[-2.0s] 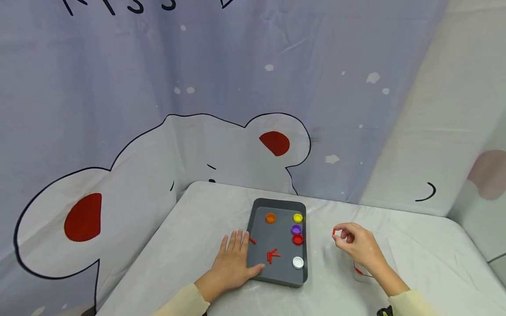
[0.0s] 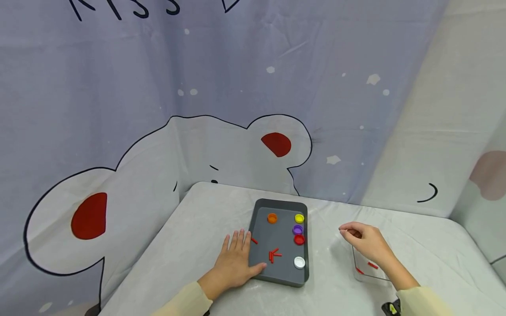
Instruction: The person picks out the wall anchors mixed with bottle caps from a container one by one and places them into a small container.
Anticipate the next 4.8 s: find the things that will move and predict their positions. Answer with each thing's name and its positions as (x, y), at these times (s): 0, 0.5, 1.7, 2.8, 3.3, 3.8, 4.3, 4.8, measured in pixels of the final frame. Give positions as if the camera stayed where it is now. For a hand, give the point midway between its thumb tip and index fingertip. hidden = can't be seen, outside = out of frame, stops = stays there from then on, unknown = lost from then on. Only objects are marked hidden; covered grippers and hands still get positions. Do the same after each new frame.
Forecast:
red wall anchor: (270, 256) (270, 256) (270, 256) (270, 256) (269, 258) (267, 255) (274, 242) (296, 236)
right hand: (336, 229) (313, 232) (273, 250) (268, 256) (267, 256) (265, 256) (270, 244) (292, 237)

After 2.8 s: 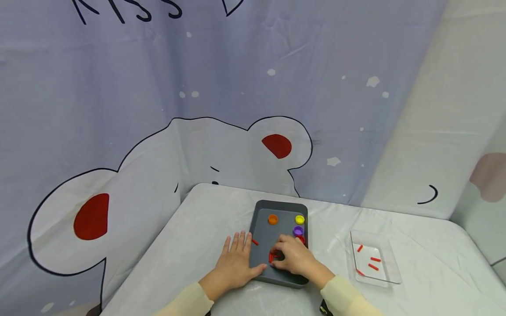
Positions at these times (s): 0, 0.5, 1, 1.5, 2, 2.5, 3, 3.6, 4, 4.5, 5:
red wall anchor: (270, 257) (269, 259) (268, 256) (274, 243) (296, 237) (318, 239) (344, 238) (367, 244) (372, 244) (374, 242) (374, 247)
right hand: (269, 257) (267, 257) (265, 257) (271, 245) (293, 239) (314, 240) (340, 240) (361, 245) (367, 244) stops

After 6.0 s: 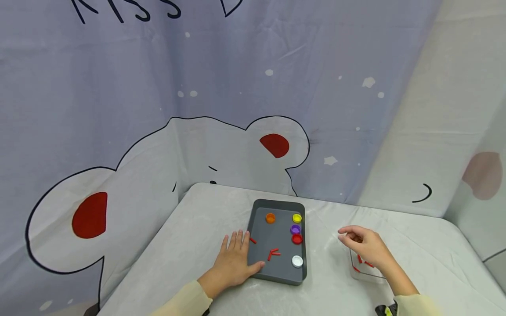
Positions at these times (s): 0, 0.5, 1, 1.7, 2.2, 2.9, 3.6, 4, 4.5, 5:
right hand: (334, 233) (311, 234) (292, 240) (271, 251) (268, 254) stops

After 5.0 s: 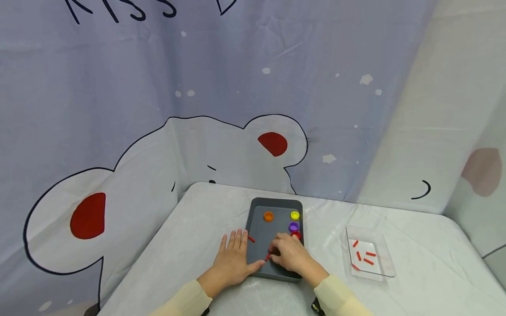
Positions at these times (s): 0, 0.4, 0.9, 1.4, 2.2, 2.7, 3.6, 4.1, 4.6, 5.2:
red wall anchor: (268, 257) (268, 257) (266, 257) (268, 252) (292, 236) (324, 234) (364, 235) (371, 234) (372, 233) (362, 254)
right hand: (268, 254) (265, 257) (264, 257) (267, 251) (292, 240) (319, 235) (358, 236) (366, 235) (368, 233) (359, 232)

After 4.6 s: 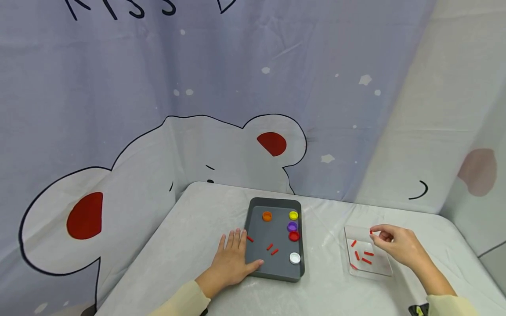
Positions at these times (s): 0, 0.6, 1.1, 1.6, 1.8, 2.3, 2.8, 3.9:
red wall anchor: (371, 233) (361, 253) stops
right hand: (366, 233) (358, 232) (336, 230) (320, 229) (314, 230) (296, 235) (280, 238) (268, 247)

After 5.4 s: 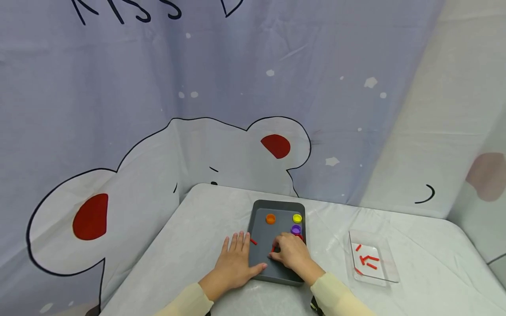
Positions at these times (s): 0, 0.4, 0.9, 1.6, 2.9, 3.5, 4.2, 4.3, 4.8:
red wall anchor: (274, 248) (273, 249) (282, 241) (304, 239) (367, 242) (371, 243) (367, 249) (367, 249) hidden
right hand: (269, 250) (270, 250) (278, 244) (301, 238) (359, 243) (364, 242) (368, 239) (367, 238) (348, 236)

